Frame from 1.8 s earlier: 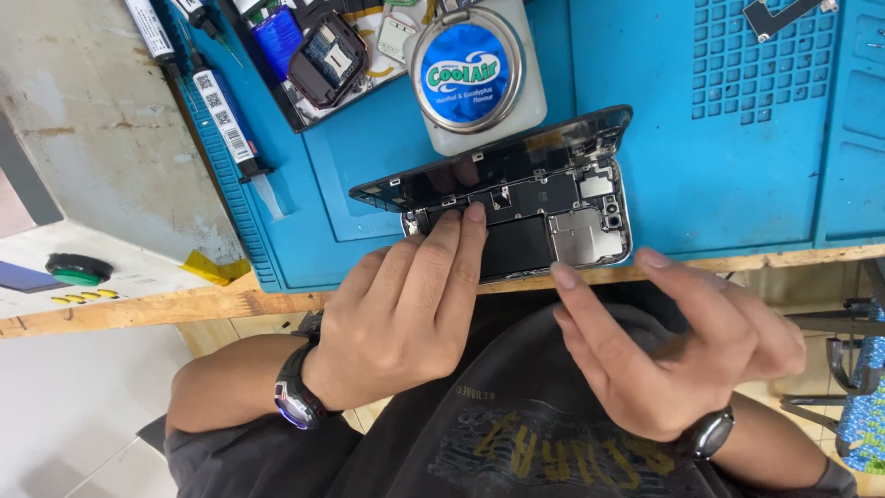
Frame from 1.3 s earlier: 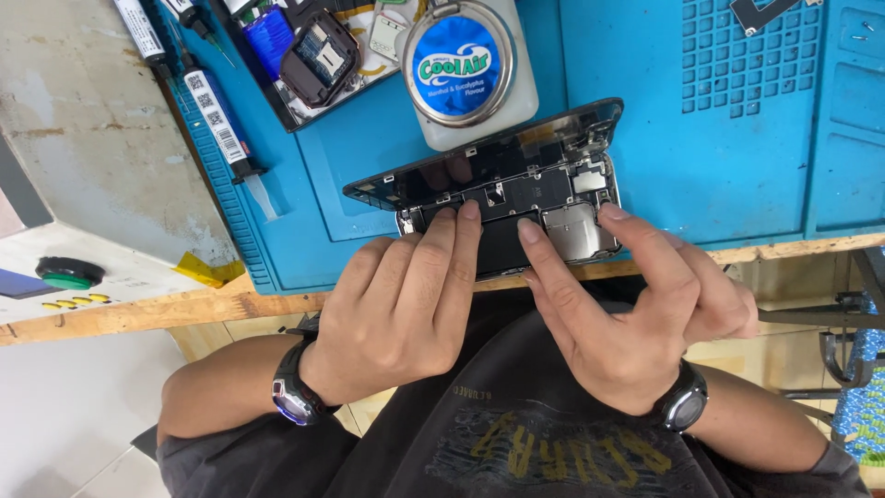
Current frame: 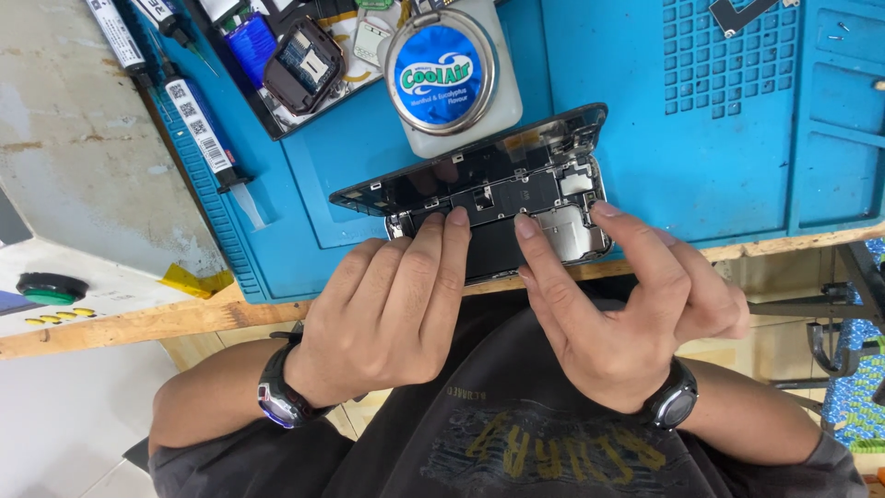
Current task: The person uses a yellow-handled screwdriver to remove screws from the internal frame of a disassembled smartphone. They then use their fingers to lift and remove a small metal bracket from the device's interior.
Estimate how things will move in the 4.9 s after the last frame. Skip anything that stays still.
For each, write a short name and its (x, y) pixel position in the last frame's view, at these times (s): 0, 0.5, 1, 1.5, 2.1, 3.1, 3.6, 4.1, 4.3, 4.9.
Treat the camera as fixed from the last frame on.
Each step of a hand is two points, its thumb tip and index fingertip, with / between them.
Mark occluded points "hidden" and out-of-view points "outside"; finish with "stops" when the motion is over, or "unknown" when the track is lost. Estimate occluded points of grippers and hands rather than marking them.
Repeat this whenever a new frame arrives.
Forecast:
left hand: (453, 248)/(460, 211) (451, 244)/(460, 213) (499, 224)/(495, 206) (496, 229)/(505, 195) (491, 230)/(505, 193) (505, 228)/(511, 193) (496, 231)/(504, 199) (479, 233)/(474, 213) (450, 263)/(462, 227) (435, 253)/(436, 241)
right hand: (528, 258)/(523, 219) (527, 263)/(519, 221) (545, 238)/(521, 223) (546, 233)/(522, 225) (545, 230)/(522, 223) (541, 227)/(524, 221) (582, 269)/(577, 269) (535, 284)/(542, 282) (534, 276)/(540, 277) (548, 258)/(543, 259)

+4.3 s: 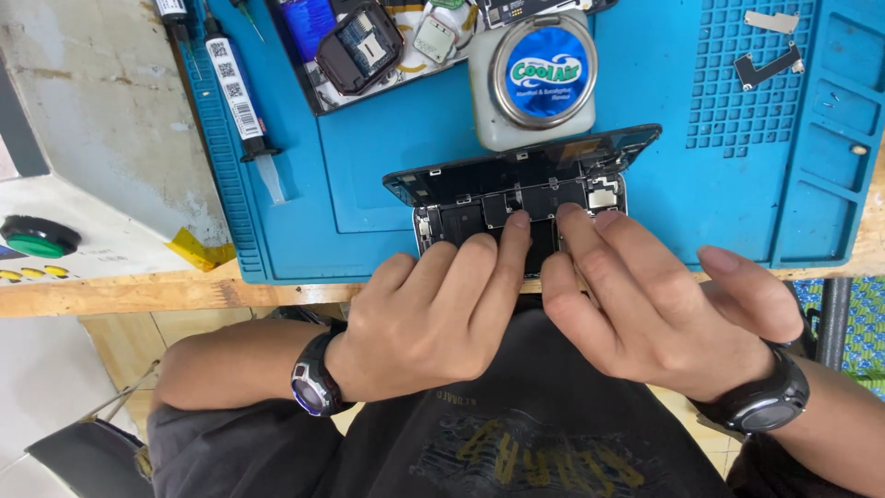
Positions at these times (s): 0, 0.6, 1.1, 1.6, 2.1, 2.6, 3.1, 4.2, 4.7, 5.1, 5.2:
black metal shield bracket: (536, 203) (541, 201) (538, 203) (536, 321) (812, 151) (733, 103) (725, 117) stops
left hand: (514, 247)/(523, 216) (496, 237)/(493, 227) (498, 237)/(491, 237) (485, 403)/(493, 366) (518, 355)/(496, 353) (474, 309)/(452, 306) (477, 289)/(463, 272) (428, 261)/(443, 246) (489, 275)/(495, 248) (518, 272)/(516, 229) (520, 275)/(516, 224)
right hand: (586, 270)/(583, 273) (599, 254)/(586, 257) (672, 257)/(693, 267) (627, 327)/(575, 313) outside (824, 91)/(806, 133) (616, 270)/(632, 265) (480, 203)/(506, 217) (659, 219)/(632, 211) (617, 214)/(608, 191) (628, 210)/(608, 186)

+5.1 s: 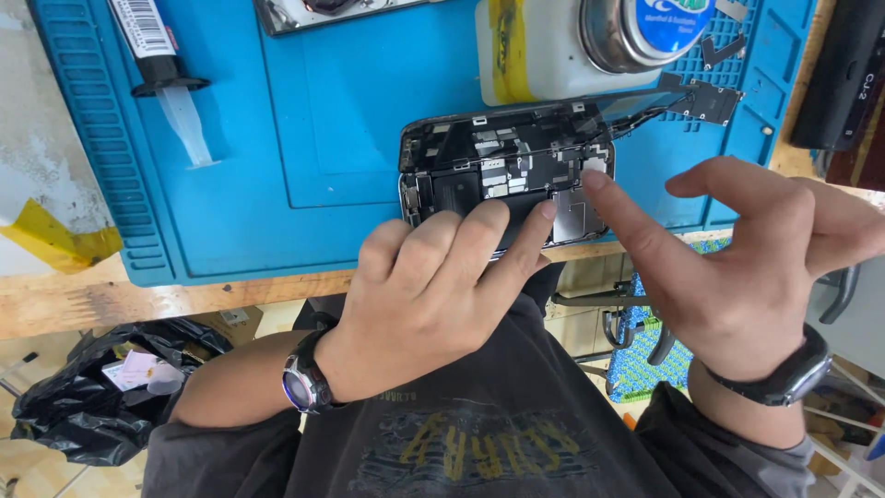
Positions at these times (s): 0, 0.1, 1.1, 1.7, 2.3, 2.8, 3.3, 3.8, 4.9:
left hand: (548, 254)/(548, 207) (552, 257)/(550, 201) (562, 258)/(547, 186) (563, 255)/(546, 187) (556, 257)/(544, 186) (554, 257)/(547, 185) (540, 264)/(537, 199) (517, 233)/(501, 238) (529, 250)/(507, 231)
right hand: (616, 190)/(617, 167) (620, 187)/(616, 162) (595, 143)/(587, 146) (586, 153)/(587, 147) (607, 131)/(578, 146) (618, 179)/(607, 178) (578, 207)/(556, 182) (585, 159)/(582, 211) (553, 195)/(548, 197)

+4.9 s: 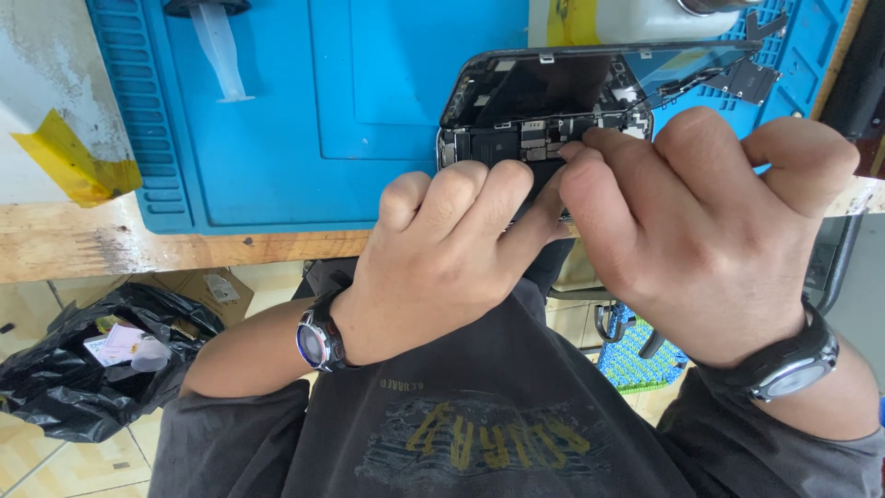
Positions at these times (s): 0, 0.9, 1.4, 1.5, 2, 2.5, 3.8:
smartphone display panel: (574, 84) (574, 84) (566, 105) (563, 97) (571, 100) (595, 121) (786, 202)
left hand: (567, 206)/(541, 190) (541, 131)/outside (567, 126)/(583, 105) (564, 123)/(579, 105) (586, 123)/(592, 102) (634, 143)/(659, 126) outside/(668, 428)
right hand: (582, 162)/(578, 163) (620, 327)/(648, 328) (583, 315)/(584, 310) (584, 310)/(586, 308) (545, 282)/(577, 267) (550, 276)/(592, 256) outside

